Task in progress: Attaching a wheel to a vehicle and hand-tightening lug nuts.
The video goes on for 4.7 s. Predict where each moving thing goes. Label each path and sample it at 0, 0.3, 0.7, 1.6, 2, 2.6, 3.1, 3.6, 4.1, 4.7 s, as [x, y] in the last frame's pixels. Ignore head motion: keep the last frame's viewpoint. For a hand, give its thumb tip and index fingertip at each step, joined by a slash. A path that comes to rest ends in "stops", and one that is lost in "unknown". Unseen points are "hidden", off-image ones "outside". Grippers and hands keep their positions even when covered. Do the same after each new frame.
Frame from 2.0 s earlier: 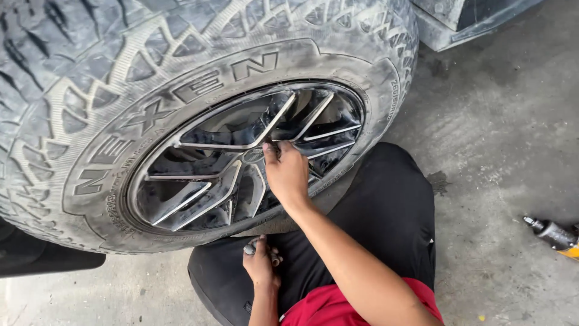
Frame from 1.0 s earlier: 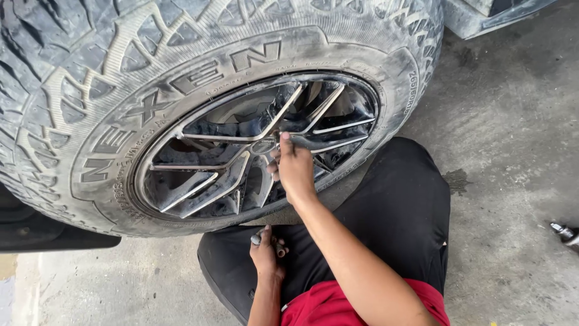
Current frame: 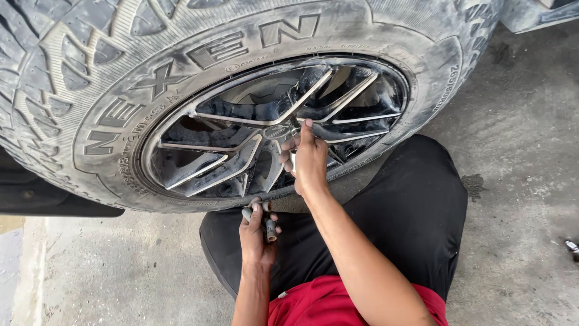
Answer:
chrome lug nut socket: [294, 159] [297, 152] [300, 139] [305, 194] [310, 181] [316, 140] [314, 139] [317, 144] [310, 139] [310, 140]
handful of lug nuts: [262, 222] [261, 219] [262, 214] [279, 196] [287, 186] [274, 223] [281, 226] [280, 224] [286, 198] [295, 165]
rusty lug nut: hidden hidden hidden [292, 188] [299, 175] [312, 131] [311, 130] [313, 128] [311, 128] [305, 133]
left hand: [256, 205]/[260, 199] [249, 199]/[258, 199] [249, 193]/[260, 193] [292, 179]/[290, 182] [301, 163]/[300, 172] [258, 195]/[274, 203] [265, 197]/[278, 206] [263, 196]/[277, 204] [278, 169]/[289, 170] [302, 129]/[305, 137]
right hand: [308, 122]/[287, 145] [309, 121]/[291, 141] [303, 132]/[297, 150] [310, 192]/[319, 207] [311, 187]/[310, 196] [310, 137]/[311, 137] [309, 133]/[309, 142] [309, 136]/[311, 142] [316, 123]/[309, 133] [306, 135]/[307, 137]

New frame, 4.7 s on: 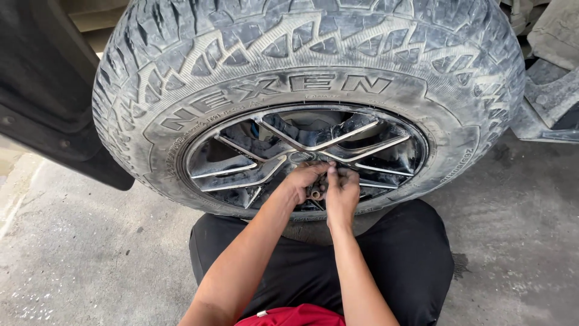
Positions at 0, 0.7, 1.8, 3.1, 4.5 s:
chrome lug nut socket: [338, 172] [339, 173] [334, 164] [319, 195] [318, 180]
handful of lug nuts: [316, 190] [288, 211] [269, 229] [308, 204] [289, 220]
rusty lug nut: [333, 164] [334, 163] [322, 158] [335, 159] [335, 159]
rusty lug nut: hidden hidden hidden [314, 182] [315, 170]
left hand: [334, 160]/[332, 168] [286, 186]/[294, 190] [271, 202]/[278, 204] [318, 178]/[316, 186] [291, 195]/[296, 195]
right hand: [336, 166]/[335, 169] [334, 166]/[332, 178] [339, 157]/[328, 165] [316, 197]/[321, 207] [312, 178]/[321, 187]

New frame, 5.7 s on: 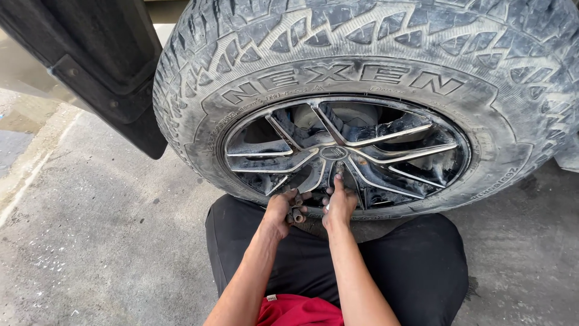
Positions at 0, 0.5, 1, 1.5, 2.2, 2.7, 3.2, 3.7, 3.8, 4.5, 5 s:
chrome lug nut socket: [329, 204] [331, 201] [320, 198] [308, 195] [314, 195] [300, 203] [302, 209] [304, 202] stops
handful of lug nuts: [295, 211] [294, 210] [295, 208] [293, 204] [302, 205] [281, 216] [286, 220] [277, 211] [277, 209] [274, 208] [274, 198]
rusty lug nut: hidden hidden hidden [301, 185] [311, 185] [310, 176] [316, 175] [316, 177] [316, 175] [318, 171] [319, 166]
left hand: [294, 190]/[302, 191] [293, 190]/[301, 191] [296, 185]/[301, 191] [295, 179]/[300, 183] [309, 180]/[311, 184] [280, 197]/[285, 198] [285, 198]/[290, 199] [276, 206]/[281, 197] [278, 203]/[282, 196] [278, 195]/[281, 192] [284, 196]/[281, 189]
right hand: [350, 177]/[331, 187] [353, 174]/[332, 187] [344, 174]/[335, 181] [312, 200]/[318, 212] [312, 199]/[317, 208] [316, 175]/[300, 186] [315, 180]/[310, 187] [324, 178]/[308, 185] [326, 178]/[305, 185] [324, 174]/[308, 183] [325, 173]/[306, 181]

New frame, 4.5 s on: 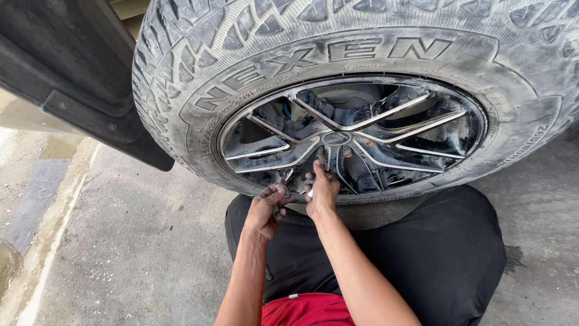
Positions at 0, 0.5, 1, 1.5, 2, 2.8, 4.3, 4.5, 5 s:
chrome lug nut socket: [311, 192] [311, 188] [307, 189] [306, 194] [310, 200] [312, 197] [303, 186] [302, 184] [304, 178]
handful of lug nuts: [280, 201] [277, 191] [270, 189] hidden hidden hidden [294, 183] [297, 184] [279, 185]
rusty lug nut: hidden [283, 185] [286, 185] [293, 192] [297, 199] [304, 194] hidden [312, 157] [312, 157]
left hand: [281, 188]/[284, 185] [286, 188]/[283, 182] [286, 193]/[285, 180] [294, 196]/[300, 190] [299, 195]/[300, 200] [307, 185]/[306, 191] [306, 152]/[305, 162] [300, 151]/[299, 159] [282, 157]/[283, 160]
right hand: [326, 160]/[312, 172] [327, 159]/[309, 170] [305, 192]/[307, 189] [311, 195]/[311, 206] [314, 196]/[318, 214] [314, 191]/[319, 213] [315, 150]/[302, 164] [310, 153]/[301, 164] [308, 152]/[301, 164]

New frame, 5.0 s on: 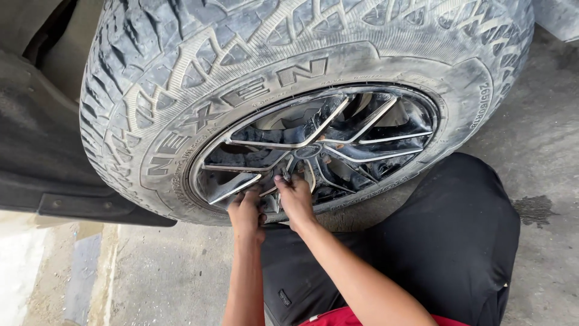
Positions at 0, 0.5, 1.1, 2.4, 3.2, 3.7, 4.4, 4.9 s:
chrome lug nut socket: [282, 200] [281, 194] [307, 203] [327, 241] [296, 239] [288, 232] [286, 180] [293, 188]
handful of lug nuts: [261, 216] [247, 254] [273, 237] [305, 250] hidden hidden hidden hidden
rusty lug nut: [286, 177] [281, 173] hidden hidden [300, 233] [295, 224] [295, 170] [295, 174]
left hand: [256, 188]/[259, 190] [239, 240]/[242, 235] [268, 219]/[268, 219] [300, 250]/[292, 253] [292, 247]/[292, 245] [283, 236]/[282, 234] [282, 187]/[280, 179] [290, 193]/[291, 172]
right hand: [279, 174]/[278, 187] [285, 165]/[274, 176] [308, 173]/[299, 182] [326, 241]/[337, 234] [300, 232]/[299, 231] [291, 215]/[302, 222] [292, 161]/[291, 166] [284, 154]/[301, 166]

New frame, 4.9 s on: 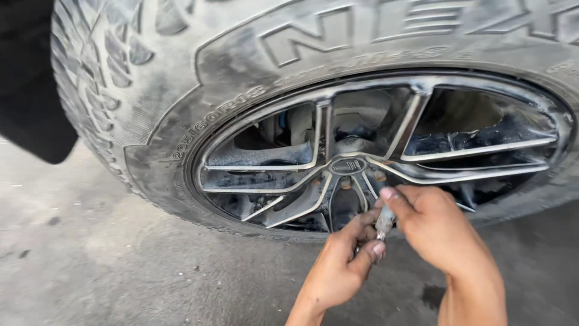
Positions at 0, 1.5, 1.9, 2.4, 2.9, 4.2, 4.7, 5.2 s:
chrome lug nut socket: [380, 237] [354, 242] [352, 242] [370, 197] [371, 180] hidden [377, 162] [375, 161]
handful of lug nuts: hidden hidden hidden hidden [347, 200] [326, 200] [321, 197] [335, 194]
rusty lug nut: [386, 218] [373, 226] [367, 222] [363, 168] [367, 161] [371, 162] [370, 153] [368, 147]
left hand: [384, 246]/[383, 214] [350, 218]/[352, 217] [346, 216]/[349, 214] [362, 179]/[369, 176] [357, 170]/[364, 179] [331, 199]/[324, 196] [325, 195]/[323, 191] [328, 192]/[334, 185]
right hand: [387, 188]/[391, 209] [381, 209]/[371, 218] [374, 209]/[365, 218] [358, 215]/[383, 196] [361, 187]/[385, 188] [368, 167]/[370, 193] [370, 146]/[355, 173] [363, 155]/[366, 176]

